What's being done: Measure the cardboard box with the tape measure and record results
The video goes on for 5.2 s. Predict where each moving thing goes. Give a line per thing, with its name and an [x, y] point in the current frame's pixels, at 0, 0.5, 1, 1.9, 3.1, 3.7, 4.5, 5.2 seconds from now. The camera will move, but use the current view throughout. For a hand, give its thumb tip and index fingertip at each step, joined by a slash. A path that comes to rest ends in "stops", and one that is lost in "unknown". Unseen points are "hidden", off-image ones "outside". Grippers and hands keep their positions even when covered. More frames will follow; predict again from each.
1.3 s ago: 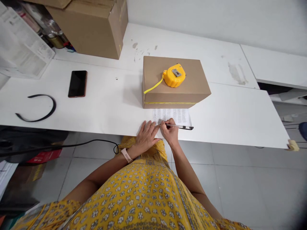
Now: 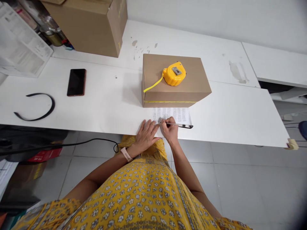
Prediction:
yellow tape measure: [175, 73] [175, 73] [175, 73] [175, 73] [175, 73] [175, 73] [175, 73] [197, 69]
black and clear pen: [177, 125] [178, 124] [178, 124] [178, 124] [179, 124] [180, 124] [200, 120] [215, 132]
left hand: [160, 137]/[158, 125] [160, 137]/[158, 125] [160, 137]/[158, 125] [160, 137]/[158, 125] [160, 137]/[158, 125] [160, 137]/[158, 125] [163, 128]/[162, 122] [212, 52]/[204, 65]
right hand: [162, 119]/[165, 125] [163, 120]/[166, 125] [164, 120]/[166, 124] [164, 119]/[166, 125] [165, 120]/[167, 124] [165, 120]/[168, 124] [209, 118]/[205, 110] [233, 60]/[205, 72]

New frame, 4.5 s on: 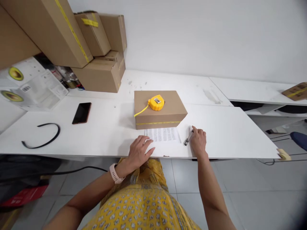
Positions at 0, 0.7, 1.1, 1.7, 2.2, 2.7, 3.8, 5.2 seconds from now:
cardboard box with yellow tape stripe: [159, 109] [159, 109] [159, 109] [159, 109] [159, 109] [159, 109] [159, 109] [158, 99]
yellow tape measure: [156, 102] [168, 100] [147, 96] [124, 101] [127, 103] [167, 135] [164, 135] [158, 142]
left hand: [153, 145]/[152, 140] [170, 91]/[171, 97] [148, 87]/[151, 93] [125, 93]/[128, 99] [128, 98]/[129, 100] [176, 133]/[173, 131] [169, 137]/[165, 130] [162, 147]/[161, 136]
right hand: [197, 135]/[193, 128] [186, 94]/[175, 101] [180, 86]/[184, 95] [176, 99]/[178, 103] [180, 94]/[182, 101] [157, 85]/[158, 89] unknown

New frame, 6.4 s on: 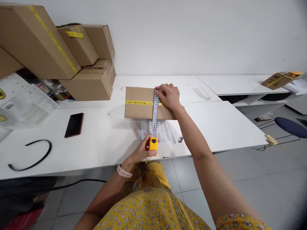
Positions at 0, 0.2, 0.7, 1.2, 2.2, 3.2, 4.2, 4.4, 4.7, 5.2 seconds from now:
cardboard box with yellow tape stripe: [150, 103] [150, 104] [150, 120] [152, 118] stops
yellow tape measure: [153, 146] [153, 146] [133, 162] [151, 177] [145, 116] [149, 119] stops
black and clear pen: [181, 138] [181, 138] [181, 138] [181, 138] [181, 138] [188, 136] [162, 148] [164, 145] [169, 141] [165, 144]
left hand: [158, 152]/[155, 142] [158, 153]/[155, 142] [138, 172]/[138, 151] [153, 193]/[154, 156] [153, 129]/[148, 113] [152, 159]/[146, 143] [151, 163]/[152, 155] [155, 165]/[157, 157] [156, 169]/[156, 156] [160, 170]/[159, 155]
right hand: [157, 90]/[156, 90] [157, 89]/[156, 90] [154, 129]/[155, 122] [188, 135]/[181, 134] [169, 143]/[174, 136] [192, 136]/[189, 132] [158, 146]/[158, 145] [159, 143]/[161, 147] [169, 140]/[171, 143] [163, 143]/[166, 143]

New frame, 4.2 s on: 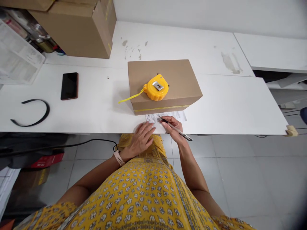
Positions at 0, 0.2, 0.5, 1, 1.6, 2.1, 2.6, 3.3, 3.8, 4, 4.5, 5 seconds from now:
black and clear pen: [177, 129] [182, 125] [189, 121] [184, 124] [173, 119] [170, 120] [170, 120] [170, 120] [171, 120] [171, 120] [174, 117] [172, 117]
left hand: [152, 136]/[154, 128] [156, 138]/[158, 131] [156, 142]/[158, 130] [159, 143]/[161, 130] [158, 140]/[161, 130] stops
right hand: [162, 122]/[162, 120] [164, 119]/[165, 122] [175, 116]/[177, 120] [168, 119]/[171, 119] [162, 120]/[166, 124] [161, 121]/[165, 125] [160, 121]/[164, 125] [161, 120]/[165, 125] stops

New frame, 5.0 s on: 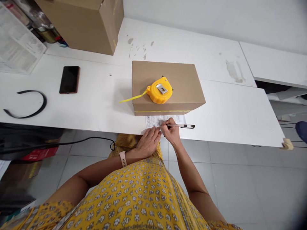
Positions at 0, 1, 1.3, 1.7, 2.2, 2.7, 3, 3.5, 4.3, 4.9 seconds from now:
yellow tape measure: [161, 90] [161, 90] [161, 90] [161, 90] [161, 90] [161, 90] [161, 90] [161, 90] [170, 94] [110, 80]
black and clear pen: [178, 125] [177, 126] [178, 125] [179, 125] [179, 125] [179, 125] [179, 125] [200, 125] [226, 138] [226, 138]
left hand: [157, 141]/[160, 132] [157, 142]/[160, 132] [157, 142]/[160, 132] [157, 141]/[160, 132] [157, 142]/[160, 132] [157, 142]/[160, 132] [157, 142]/[160, 132] [159, 139]/[164, 135] [174, 94]/[169, 80] [106, 74]/[112, 75]
right hand: [162, 123]/[166, 127] [162, 123]/[166, 127] [162, 124]/[166, 127] [163, 123]/[167, 127] [163, 123]/[167, 126] [163, 123]/[167, 127] [163, 123]/[168, 126] [198, 117]/[196, 115] [207, 92]/[190, 89] [206, 73]/[207, 80]

